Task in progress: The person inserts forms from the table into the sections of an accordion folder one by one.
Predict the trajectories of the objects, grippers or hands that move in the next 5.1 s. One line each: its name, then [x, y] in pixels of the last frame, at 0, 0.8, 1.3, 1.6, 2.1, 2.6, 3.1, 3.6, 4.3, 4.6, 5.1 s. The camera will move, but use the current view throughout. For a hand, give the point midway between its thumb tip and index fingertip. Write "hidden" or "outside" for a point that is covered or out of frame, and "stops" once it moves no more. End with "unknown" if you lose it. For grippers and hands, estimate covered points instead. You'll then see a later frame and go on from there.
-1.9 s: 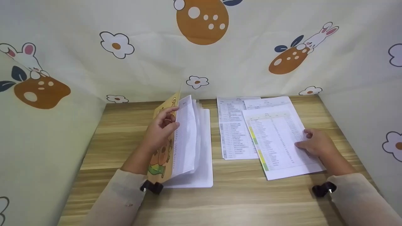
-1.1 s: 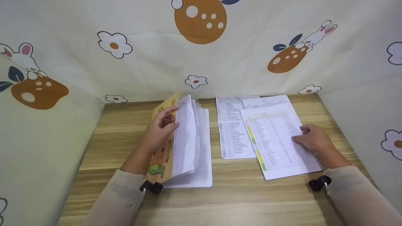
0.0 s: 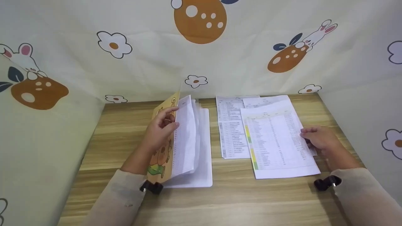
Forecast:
form with yellow and green margin: [276, 139] [270, 137] [268, 141] [266, 139] [261, 134] [248, 133] [240, 133] [235, 133] [225, 133] [218, 133] [211, 134]
right hand: [298, 135] [288, 133] [288, 137] [286, 136] [281, 131] [270, 128] [261, 127] [256, 126] [249, 126] [244, 128] [237, 129]

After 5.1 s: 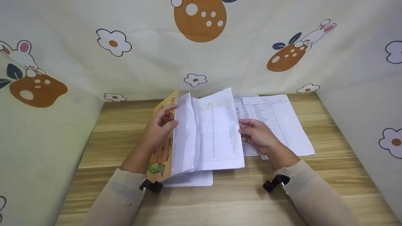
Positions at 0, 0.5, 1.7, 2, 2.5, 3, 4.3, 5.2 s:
form with yellow and green margin: [210, 133] [212, 134] [208, 135] [206, 136] [205, 135] [203, 138] [201, 139] hidden
right hand: [236, 128] [236, 128] [226, 130] [218, 132] [215, 130] [210, 133] [209, 137] [270, 121]

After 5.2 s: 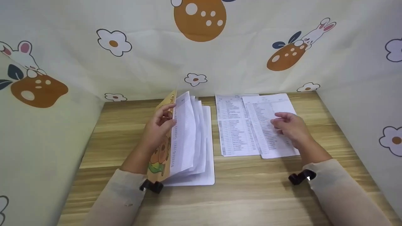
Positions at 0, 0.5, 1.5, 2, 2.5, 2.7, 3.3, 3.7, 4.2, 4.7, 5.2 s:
white printed form: [276, 124] [276, 124] [278, 125] [279, 125] [279, 126] [279, 125] [274, 125] [262, 127] [245, 130] [238, 132] [238, 132]
right hand: [270, 120] [292, 123] [295, 128] [303, 127] [303, 129] [302, 130] [296, 130] [285, 133] [269, 134] [262, 135] [262, 135]

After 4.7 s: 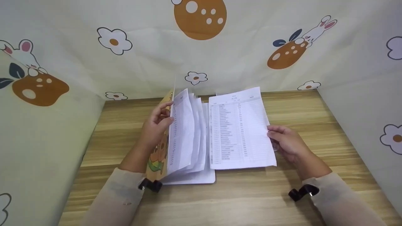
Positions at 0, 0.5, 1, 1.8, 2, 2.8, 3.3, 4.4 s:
white printed form: [239, 130] [239, 131] [236, 132] [236, 134] [233, 133] [235, 132] [235, 136] [216, 134]
right hand: [263, 133] [263, 134] [260, 135] [260, 136] [258, 136] [259, 136] [259, 140] [235, 134]

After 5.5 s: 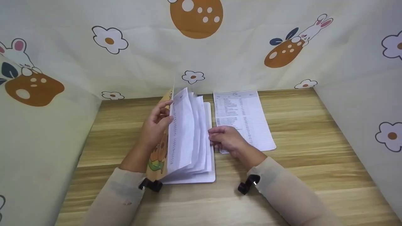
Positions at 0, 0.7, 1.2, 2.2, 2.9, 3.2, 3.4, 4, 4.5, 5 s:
white printed form with gray margin: [242, 121] [242, 121] [242, 121] [243, 121] [245, 121] [246, 122] [244, 123] [246, 128] stops
left hand: [170, 111] [168, 111] [165, 111] [162, 110] stops
right hand: [206, 137] [215, 132] [246, 123] [262, 128] [263, 129] [265, 124] [266, 120] [266, 127] stops

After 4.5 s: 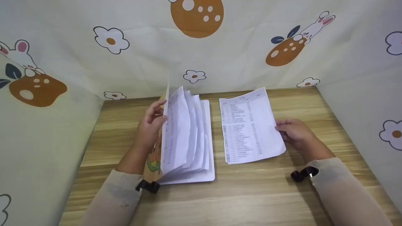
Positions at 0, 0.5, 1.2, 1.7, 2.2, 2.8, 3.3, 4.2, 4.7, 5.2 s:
white printed form with gray margin: [250, 127] [249, 129] [247, 127] [237, 131] [230, 132] [235, 129] [233, 131] [234, 134] [237, 129] [229, 135]
right hand: [271, 128] [271, 128] [268, 126] [259, 128] [253, 129] [258, 127] [257, 130] [257, 135] [261, 132] [252, 137]

